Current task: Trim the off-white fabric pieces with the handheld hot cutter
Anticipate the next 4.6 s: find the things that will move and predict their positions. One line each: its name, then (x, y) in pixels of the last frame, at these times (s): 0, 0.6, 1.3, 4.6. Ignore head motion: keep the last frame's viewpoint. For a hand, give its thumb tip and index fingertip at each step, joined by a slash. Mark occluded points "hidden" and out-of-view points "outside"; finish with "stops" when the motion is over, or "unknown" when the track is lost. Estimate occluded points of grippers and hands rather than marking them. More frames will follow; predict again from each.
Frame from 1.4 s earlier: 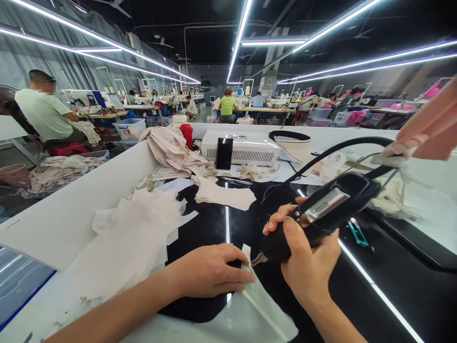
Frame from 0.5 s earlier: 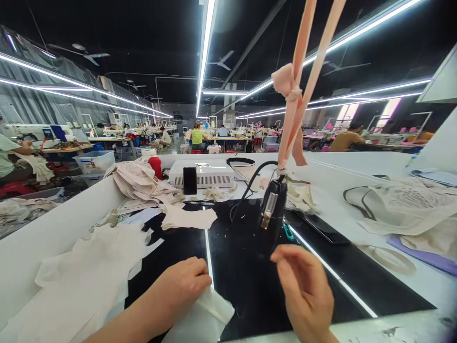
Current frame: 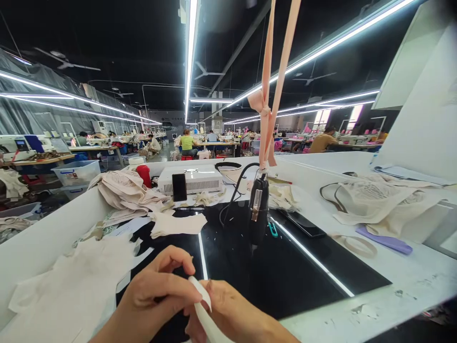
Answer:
off-white fabric piece: (208, 316) (185, 285) (181, 228) (181, 225)
off-white fabric piece: (71, 291) (71, 291) (71, 291) (133, 327)
left hand: (189, 290)/(195, 305) (174, 260)/(181, 279) (168, 215)/(166, 222) (154, 284)/(151, 286)
right hand: (211, 283)/(196, 319) (171, 261)/(185, 271) (192, 221)/(197, 221) (185, 289)/(161, 292)

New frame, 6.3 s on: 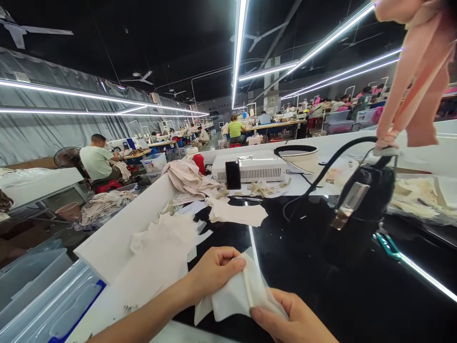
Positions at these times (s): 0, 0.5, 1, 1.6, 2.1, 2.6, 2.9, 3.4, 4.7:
black handheld hot cutter: (359, 210) (359, 210) (368, 212) (309, 209) (300, 209) (302, 209) (301, 209) (305, 208) (300, 210)
off-white fabric piece: (238, 293) (269, 311) (272, 321) (245, 298) stops
left hand: (252, 258)/(243, 275) (267, 281)/(270, 281) (288, 309)/(286, 316) (295, 307)/(296, 306) (294, 305)/(295, 306) (292, 309)/(294, 309) (293, 312)/(293, 306) (291, 310)/(293, 306) (288, 309)/(291, 303)

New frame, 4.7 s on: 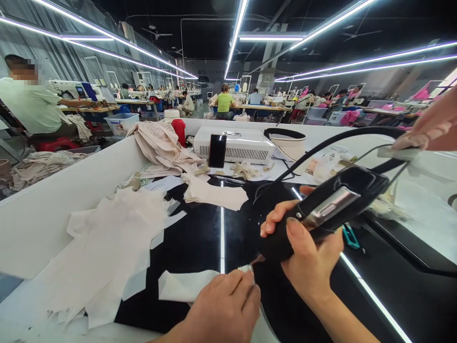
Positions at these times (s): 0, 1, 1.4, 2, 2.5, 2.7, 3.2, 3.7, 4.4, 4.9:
black handheld hot cutter: (321, 212) (315, 214) (388, 228) (437, 273) (418, 268) (404, 265) (431, 285) (444, 295) (387, 262) (431, 280)
off-white fabric piece: (208, 284) (208, 283) (216, 284) (207, 272) (207, 271) (207, 270) (205, 269) (207, 267) (213, 270) (213, 273)
left hand: (255, 295)/(256, 286) (252, 293)/(255, 284) (240, 274)/(243, 267) (277, 341)/(267, 307) (279, 342)/(265, 306) (277, 338)/(265, 305) (276, 335)/(264, 306) (259, 321)/(255, 310) (261, 331)/(253, 318) (268, 339)/(254, 326)
right hand: (283, 213)/(297, 202) (280, 218)/(292, 204) (332, 231)/(344, 199) (364, 274)/(377, 230) (350, 269)/(365, 228) (338, 263)/(354, 228) (358, 278)/(370, 236) (363, 284)/(379, 243) (324, 257)/(339, 222) (359, 270)/(378, 234)

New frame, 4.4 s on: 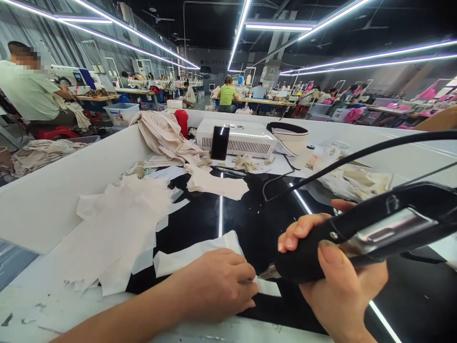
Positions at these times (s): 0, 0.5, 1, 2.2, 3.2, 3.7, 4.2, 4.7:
black handheld hot cutter: (368, 234) (403, 247) (401, 251) (372, 217) (328, 225) (323, 227) (327, 234) (325, 237)
off-white fabric piece: (213, 252) (213, 254) (214, 252) hidden (215, 290) (215, 293) (215, 297) (214, 299)
right hand: (315, 232)/(331, 205) (344, 241)/(364, 214) (350, 251)/(358, 214) (326, 209)/(343, 201) (286, 220)/(304, 222) (284, 222)/(301, 223) (281, 229)/(302, 228) (278, 234)/(302, 229)

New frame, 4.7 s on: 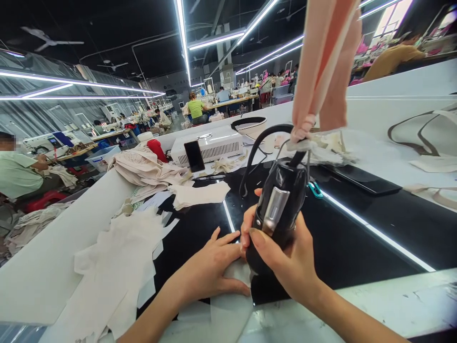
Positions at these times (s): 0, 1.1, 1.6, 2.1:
black handheld hot cutter: (277, 212) (292, 208) (308, 211) (266, 191)
off-white fabric piece: (230, 309) (230, 284) (232, 289) (237, 287)
left hand: (248, 299)/(253, 264) (225, 254)/(235, 252) (225, 262)/(232, 259) (228, 265)/(234, 263)
right hand: (245, 224)/(259, 212) (255, 220)/(269, 205) (267, 228)/(279, 197) (236, 200)/(252, 181)

